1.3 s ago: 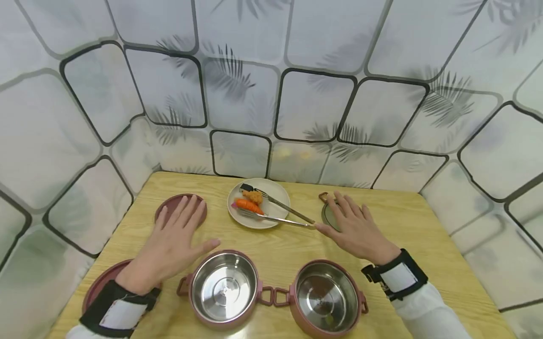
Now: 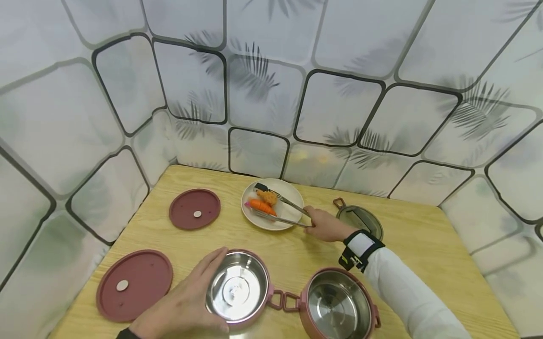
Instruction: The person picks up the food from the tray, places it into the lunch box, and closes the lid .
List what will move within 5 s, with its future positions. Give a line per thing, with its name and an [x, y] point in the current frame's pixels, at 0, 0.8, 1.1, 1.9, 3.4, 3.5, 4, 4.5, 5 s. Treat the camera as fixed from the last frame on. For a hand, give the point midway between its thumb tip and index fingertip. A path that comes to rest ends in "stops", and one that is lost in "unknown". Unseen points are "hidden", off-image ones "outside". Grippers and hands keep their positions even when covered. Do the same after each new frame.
metal tongs: [288, 212] [295, 203] [294, 206] [298, 214] [277, 277] [278, 261] [306, 213] [301, 215] [304, 210]
toy fried chicken piece: [267, 197] [267, 197] [269, 201] [268, 208] [235, 308] stops
right hand: [303, 219] [307, 211] [306, 214] [314, 221] [292, 273] [297, 258] [319, 228] [314, 230] [318, 222]

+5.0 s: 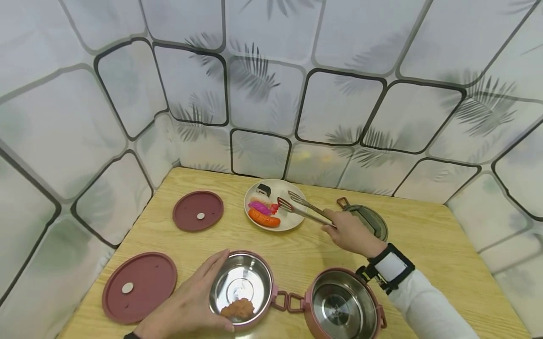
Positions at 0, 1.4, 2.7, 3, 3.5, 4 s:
metal tongs: [306, 210] [270, 269] [288, 211] [293, 196] [288, 193] [285, 194]
flat white toy food piece: [286, 204] [235, 275] [231, 292] stops
right hand: [320, 222] [290, 267] [304, 219] [307, 205] [300, 200] [297, 204]

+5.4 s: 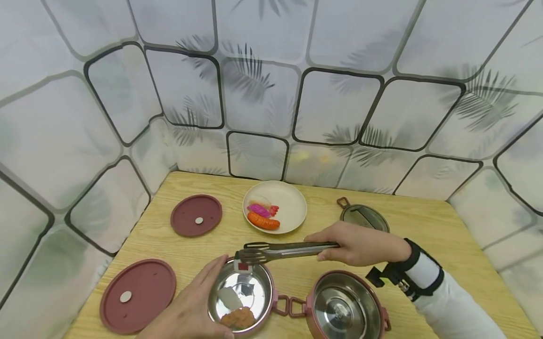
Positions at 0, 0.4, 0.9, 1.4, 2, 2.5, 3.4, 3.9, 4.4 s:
metal tongs: [287, 250] [284, 261] [276, 269] [275, 270] [279, 255] [299, 216] [293, 226] [300, 225] [321, 220]
black toy sushi roll: [244, 261] [246, 270] [245, 281] [250, 286] stops
orange toy sausage: [263, 222] [263, 222] [263, 222] [263, 222] [263, 222] [263, 222] [264, 220] [267, 217] [284, 209]
left hand: [231, 291] [230, 291] [231, 290] [231, 291] [231, 290] [230, 291] [235, 290] [302, 308] unknown
right hand: [310, 248] [303, 260] [297, 270] [298, 269] [300, 254] [313, 222] [306, 230] [311, 230] [336, 228]

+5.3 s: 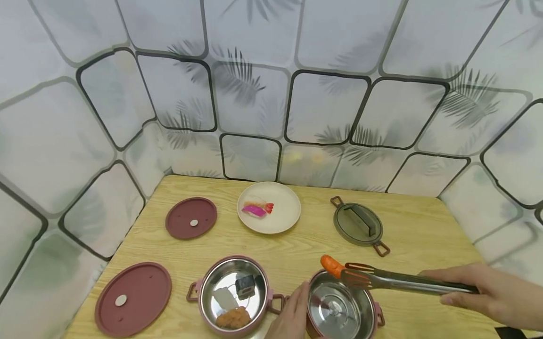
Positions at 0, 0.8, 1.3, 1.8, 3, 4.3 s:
metal tongs: [406, 282] [385, 318] [385, 324] [382, 275] [287, 216] [298, 211]
orange toy sausage: [342, 272] [330, 321] [332, 326] stops
purple toy sweet potato: [254, 211] [254, 211] [254, 211] [254, 211] [254, 211] [266, 200]
right hand: [430, 284] [404, 320] [405, 326] [402, 277] [300, 222] [312, 218]

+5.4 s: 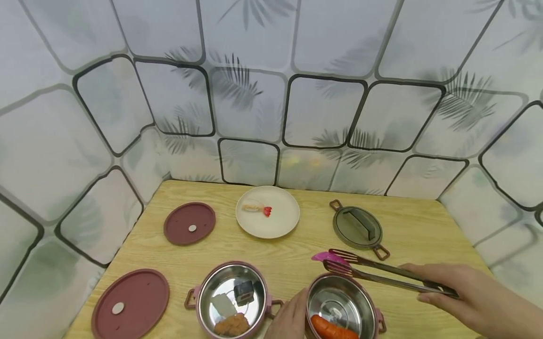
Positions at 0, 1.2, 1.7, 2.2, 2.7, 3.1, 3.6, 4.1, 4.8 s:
metal tongs: [386, 274] [376, 317] [383, 312] [359, 263] [315, 225] [296, 214] [279, 210] [276, 210] [305, 199]
purple toy sweet potato: [329, 259] [330, 317] stops
toy shrimp sushi: [256, 208] [256, 208] [256, 208] [256, 208] [256, 208] [256, 208] [256, 208] [258, 208] [277, 191]
right hand: [407, 281] [392, 322] [401, 314] [376, 266] [332, 229] [310, 218] [292, 212] [289, 212] [319, 204]

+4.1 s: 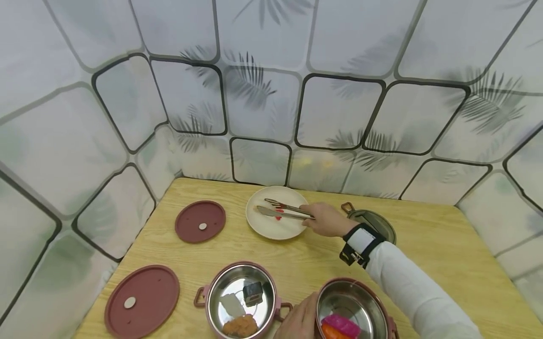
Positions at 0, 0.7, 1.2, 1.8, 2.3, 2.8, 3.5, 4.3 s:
metal tongs: [287, 211] [317, 201] [346, 211] [380, 250] [400, 297] [398, 306] [399, 304] [382, 293]
toy shrimp sushi: [269, 209] [289, 192] [307, 200] [330, 236] [349, 290] [353, 301] [352, 311] [352, 311]
right hand: [300, 214] [331, 207] [362, 219] [397, 255] [421, 300] [416, 310] [417, 312] [401, 294]

